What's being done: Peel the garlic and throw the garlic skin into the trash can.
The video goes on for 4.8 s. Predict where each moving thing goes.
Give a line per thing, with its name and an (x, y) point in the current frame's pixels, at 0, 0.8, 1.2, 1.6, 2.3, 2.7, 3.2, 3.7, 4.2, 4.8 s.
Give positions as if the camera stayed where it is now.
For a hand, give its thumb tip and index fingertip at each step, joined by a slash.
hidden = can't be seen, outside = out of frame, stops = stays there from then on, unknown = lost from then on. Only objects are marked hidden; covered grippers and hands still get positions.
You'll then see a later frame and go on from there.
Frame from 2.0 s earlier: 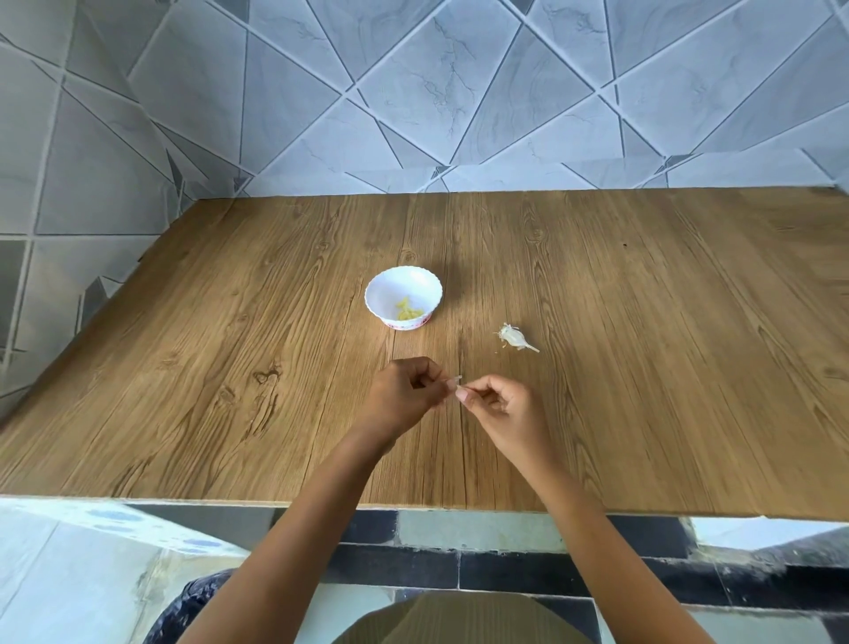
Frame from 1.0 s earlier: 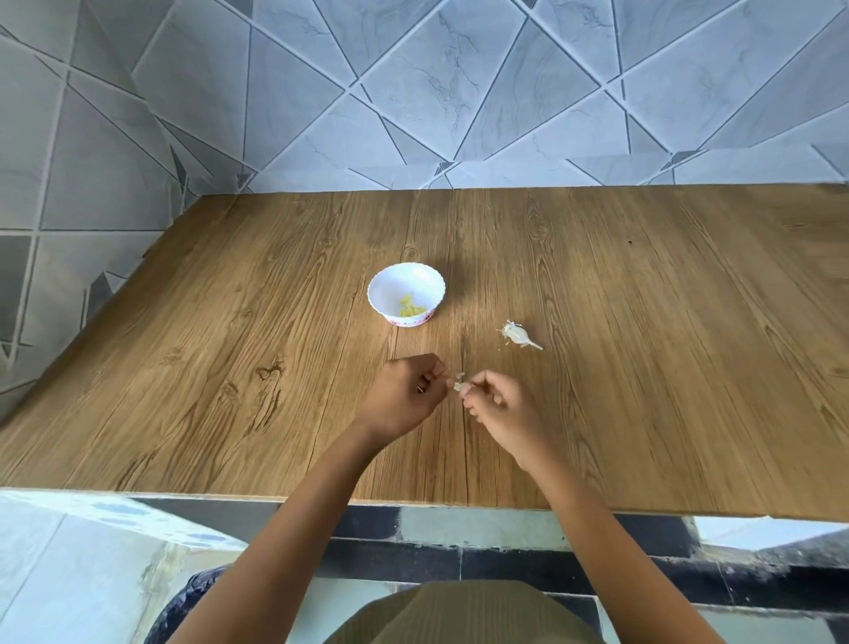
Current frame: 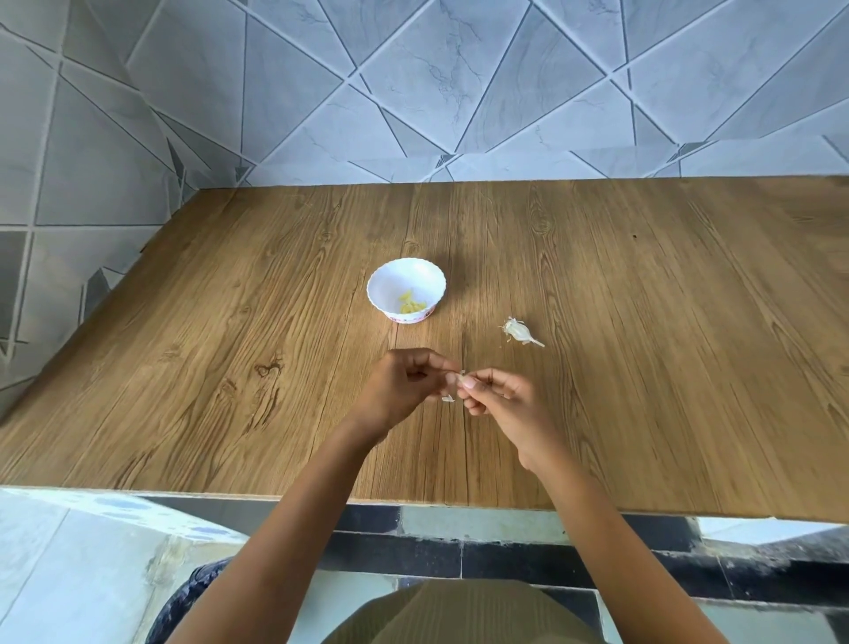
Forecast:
pale garlic clove: (455, 378) (456, 378) (454, 372) (454, 372) (450, 372) (447, 370) (380, 351) (375, 356) stops
papery garlic skin pieces: (448, 398) (448, 398) (448, 398) (448, 398) (448, 398) (448, 398) (448, 398) (448, 398) (466, 396) (507, 401)
left hand: (452, 377)/(457, 372) (453, 375)/(457, 375) (447, 372)/(452, 366) (449, 367)/(452, 372) (444, 369)/(447, 371) (441, 377)/(445, 369) (378, 351)/(381, 349) (411, 377)/(431, 370) (442, 381)/(479, 375) (458, 398)/(468, 394)
right hand: (463, 382)/(456, 382) (467, 376)/(460, 385) (459, 379)/(463, 370) (458, 377)/(453, 371) (476, 370)/(469, 381) (458, 374)/(449, 367) (491, 394)/(499, 373) (497, 402)/(507, 376) (505, 400)/(511, 372) (516, 387)/(515, 362)

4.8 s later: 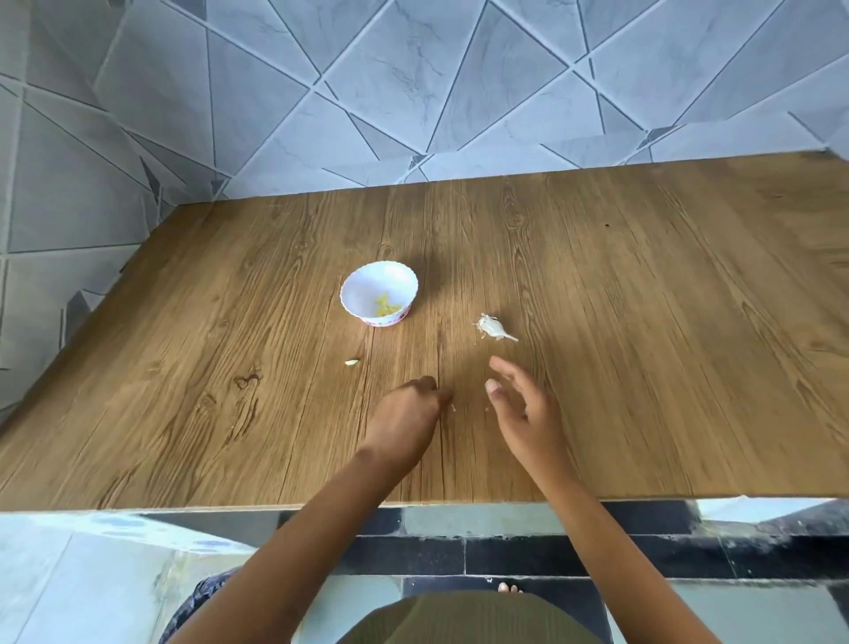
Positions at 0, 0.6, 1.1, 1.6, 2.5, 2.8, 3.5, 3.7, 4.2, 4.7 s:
papery garlic skin pieces: (475, 398) (521, 400) (539, 404) (543, 403) (515, 398) (512, 400) (487, 395) (485, 392) (394, 403) (160, 559)
left hand: (433, 398)/(444, 394) (507, 385)/(522, 388) (435, 358)/(469, 346) (442, 394)/(475, 397) (440, 396)/(452, 396) (430, 383)/(440, 388) (469, 387)/(482, 381) (455, 377)/(477, 368) (326, 406)/(327, 389) (116, 612)/(99, 594)
right hand: (487, 383)/(486, 359) (520, 375)/(512, 373) (541, 375)/(514, 368) (546, 376)/(519, 366) (522, 371)/(493, 362) (518, 373)/(489, 364) (489, 369)/(463, 364) (488, 366)/(464, 362) (407, 373)/(375, 374) (174, 518)/(134, 546)

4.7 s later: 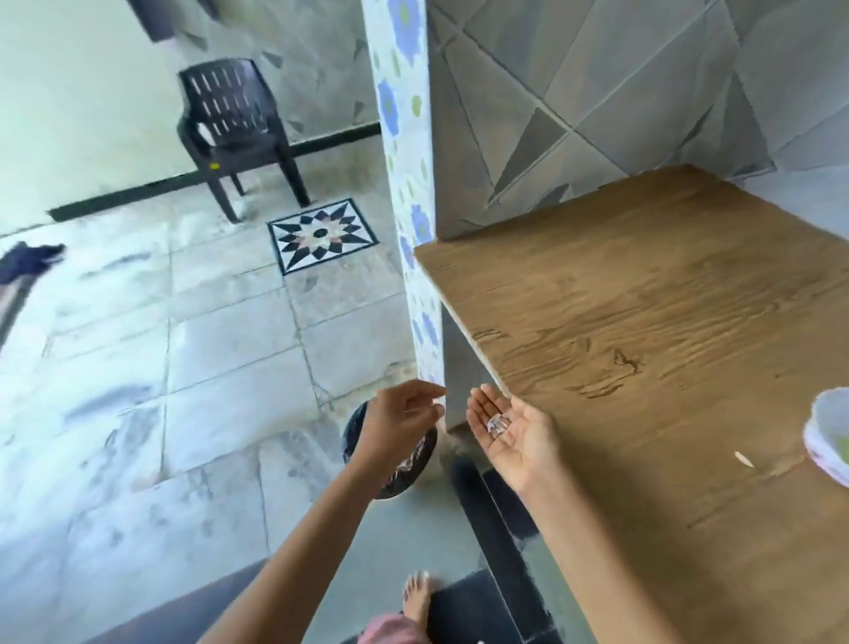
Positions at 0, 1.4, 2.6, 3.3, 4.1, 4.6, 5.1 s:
left hand: (439, 410)/(446, 393) (394, 423)/(402, 419) (346, 365)/(343, 353) (558, 422)/(578, 385) (806, 414)/(824, 423) outside outside
right hand: (504, 398)/(479, 389) (403, 412)/(387, 428) (386, 369)/(395, 356) (603, 485)/(645, 470) outside outside outside

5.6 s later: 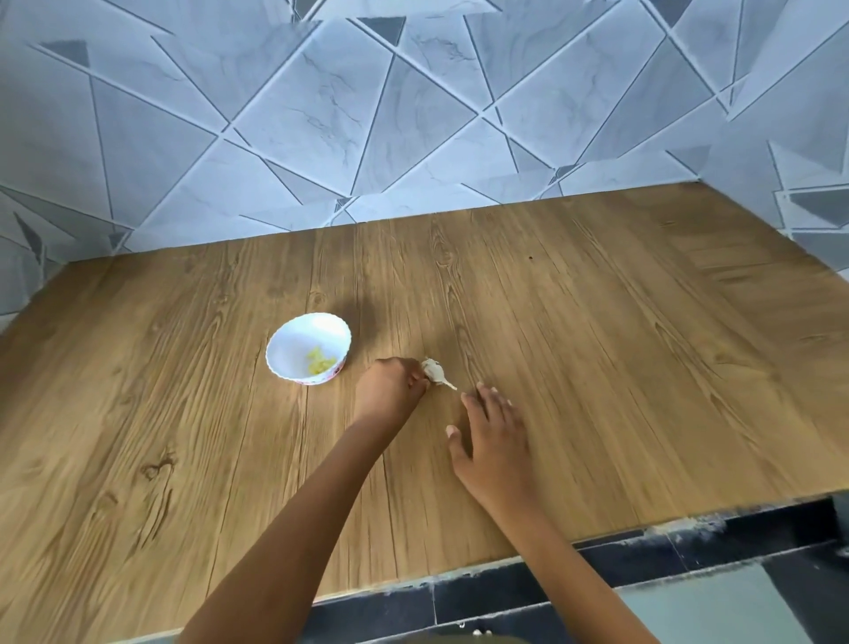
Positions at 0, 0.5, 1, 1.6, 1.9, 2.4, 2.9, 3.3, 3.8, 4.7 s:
tiny garlic clove: hidden (398, 402) (367, 431) (371, 439) (366, 443) (361, 449) (367, 446) (357, 447) (348, 441) (304, 424)
left hand: (422, 377)/(421, 374) (399, 401)/(396, 421) (369, 429)/(375, 435) (364, 444)/(369, 440) (354, 445)/(358, 448) (344, 455)/(351, 450) (358, 447)/(360, 447) (351, 437)/(357, 448) (338, 440)/(341, 453) (279, 427)/(293, 418)
right hand: (452, 419)/(464, 382) (431, 422)/(427, 402) (372, 437)/(371, 431) (373, 448)/(368, 451) (369, 453)/(368, 456) (374, 457)/(368, 457) (369, 456)/(369, 461) (360, 453)/(358, 454) (363, 448)/(354, 449) (380, 464)/(379, 448)

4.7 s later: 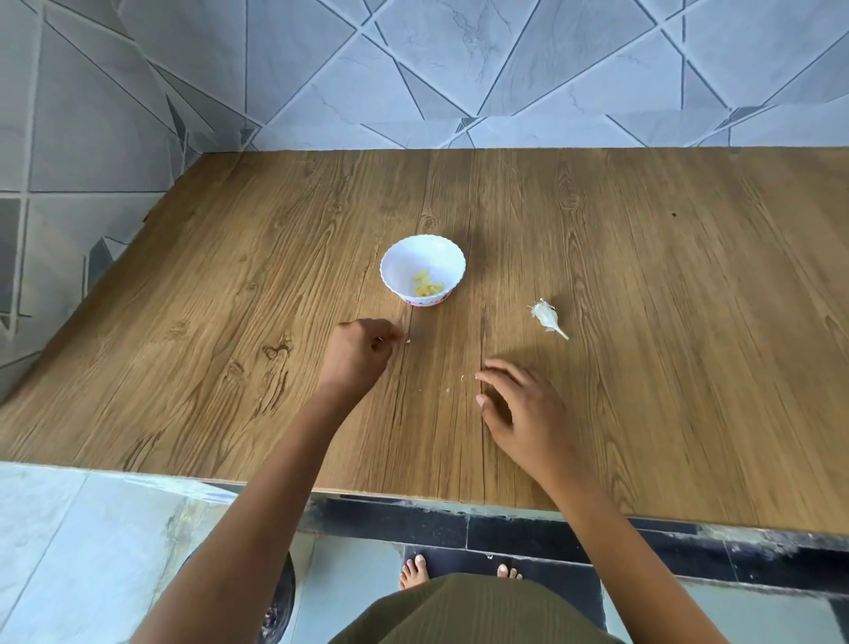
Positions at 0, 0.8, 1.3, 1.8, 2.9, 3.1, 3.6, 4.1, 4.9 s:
left hand: (385, 339)/(399, 334) (402, 378)/(428, 364) (444, 379)/(464, 368) (458, 396)/(470, 397) (498, 373)/(512, 371) (473, 357)/(492, 354) (333, 398)/(336, 387) (81, 618)/(72, 602) (180, 610)/(178, 600)
right hand: (480, 395)/(477, 380) (515, 380)/(508, 359) (524, 371)/(514, 355) (530, 363)/(518, 347) (524, 355)/(491, 355) (529, 358)/(494, 355) (443, 348)/(408, 354) (155, 492)/(117, 525) (189, 559)/(197, 572)

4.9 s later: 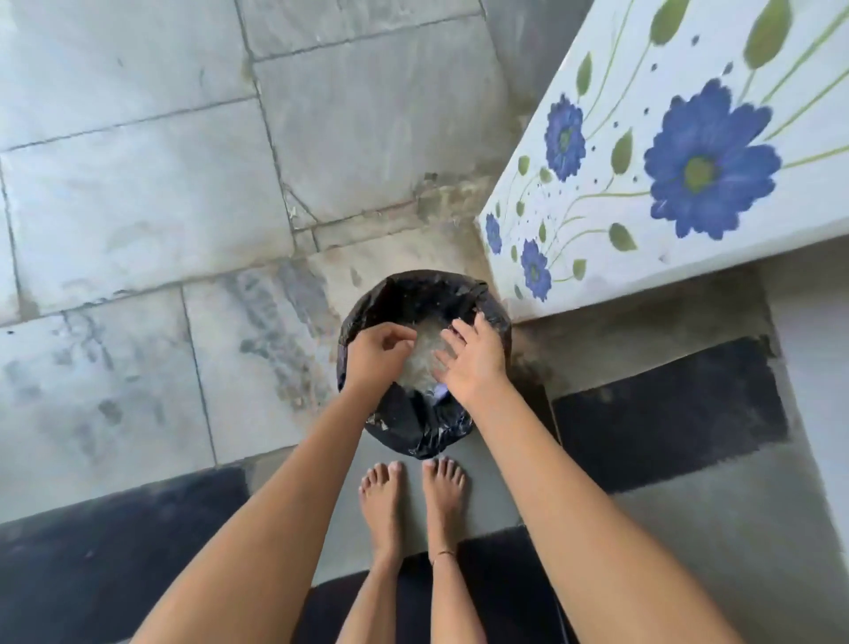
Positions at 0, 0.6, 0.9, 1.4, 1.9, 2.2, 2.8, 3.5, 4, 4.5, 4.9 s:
left hand: (404, 344)/(418, 338) (433, 357)/(451, 340) (422, 348)/(420, 329) (459, 369)/(471, 350) (421, 367)/(425, 348) (437, 402)/(434, 357) unknown
right hand: (472, 314)/(447, 322) (469, 326)/(433, 340) (475, 331)/(442, 342) (479, 333)/(435, 345) (489, 335)/(465, 334) (512, 401)/(509, 374) unknown

